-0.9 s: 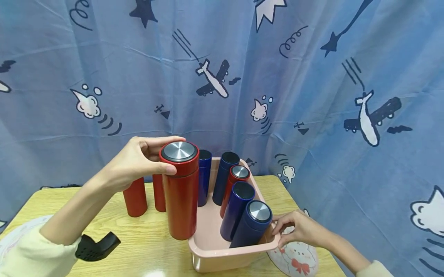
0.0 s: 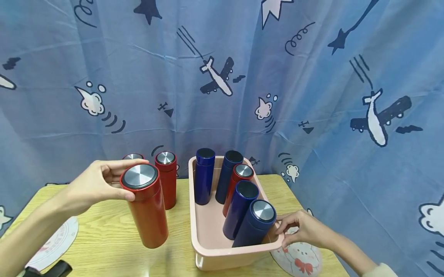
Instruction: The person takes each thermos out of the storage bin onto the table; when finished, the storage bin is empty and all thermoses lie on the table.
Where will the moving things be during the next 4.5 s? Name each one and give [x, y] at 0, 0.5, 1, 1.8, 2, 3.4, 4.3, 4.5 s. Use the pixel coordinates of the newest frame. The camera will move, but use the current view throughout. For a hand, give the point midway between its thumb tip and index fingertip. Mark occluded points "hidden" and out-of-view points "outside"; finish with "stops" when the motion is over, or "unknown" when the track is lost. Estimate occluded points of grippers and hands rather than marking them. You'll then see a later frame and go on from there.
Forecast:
red thermos with silver lid: [147, 206] [130, 222] [111, 217] [98, 199] [98, 195] [99, 189] stops
left hand: [151, 178] [136, 198] [114, 193] [100, 173] [102, 170] [99, 165] [75, 172] [70, 176]

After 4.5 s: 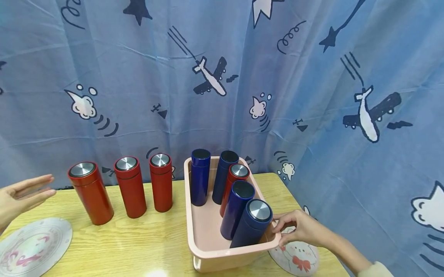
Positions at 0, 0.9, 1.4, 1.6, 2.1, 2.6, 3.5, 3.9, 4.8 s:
left hand: [62, 181] [117, 189] [160, 189] [172, 187] [200, 170] [205, 149] [211, 157] [212, 162] [213, 164]

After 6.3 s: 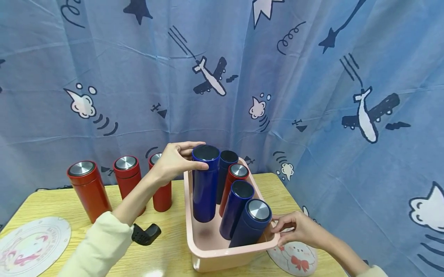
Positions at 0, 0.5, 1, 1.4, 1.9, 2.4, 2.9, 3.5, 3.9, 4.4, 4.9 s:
glossy blue thermos with black lid: [205, 184] [203, 178] [192, 175] [174, 178] [157, 186] [155, 196] [153, 213] [151, 216] [151, 213] [153, 210] [156, 207]
left hand: [214, 155] [214, 147] [200, 137] [184, 143] [165, 154] [163, 170] [161, 188] [158, 191] [159, 189] [161, 186] [164, 183]

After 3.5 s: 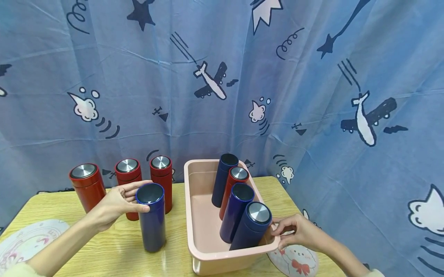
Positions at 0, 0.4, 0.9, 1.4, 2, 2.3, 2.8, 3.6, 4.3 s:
glossy blue thermos with black lid: [152, 218] [153, 215] [155, 211] [158, 208] [162, 206] [164, 205] stops
left hand: [159, 193] [160, 191] [162, 189] [165, 186] [169, 185] [171, 185] [170, 186] [168, 185] [148, 187]

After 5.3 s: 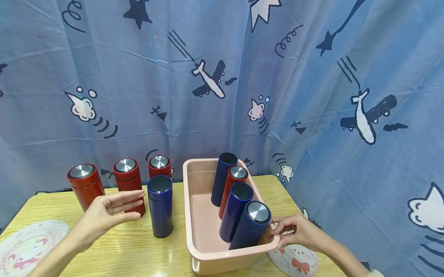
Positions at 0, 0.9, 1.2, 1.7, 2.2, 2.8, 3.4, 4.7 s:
left hand: [151, 203] [200, 215] [223, 219] [251, 220] [254, 216] [265, 217] [270, 224] [259, 211]

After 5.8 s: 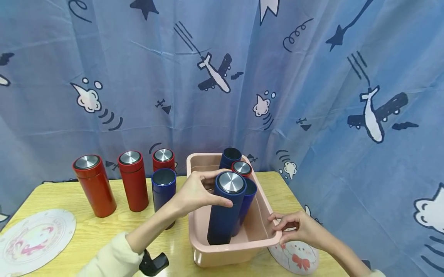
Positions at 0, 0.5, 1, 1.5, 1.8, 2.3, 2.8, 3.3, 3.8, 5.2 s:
matte navy thermos with silver lid: [225, 209] [217, 204] [209, 194] [204, 184] [189, 179] [156, 194] [138, 201] [129, 203] [125, 206] [129, 204]
left hand: [241, 187] [231, 179] [221, 167] [212, 154] [194, 147] [159, 163] [139, 175] [131, 180] [126, 187] [130, 182]

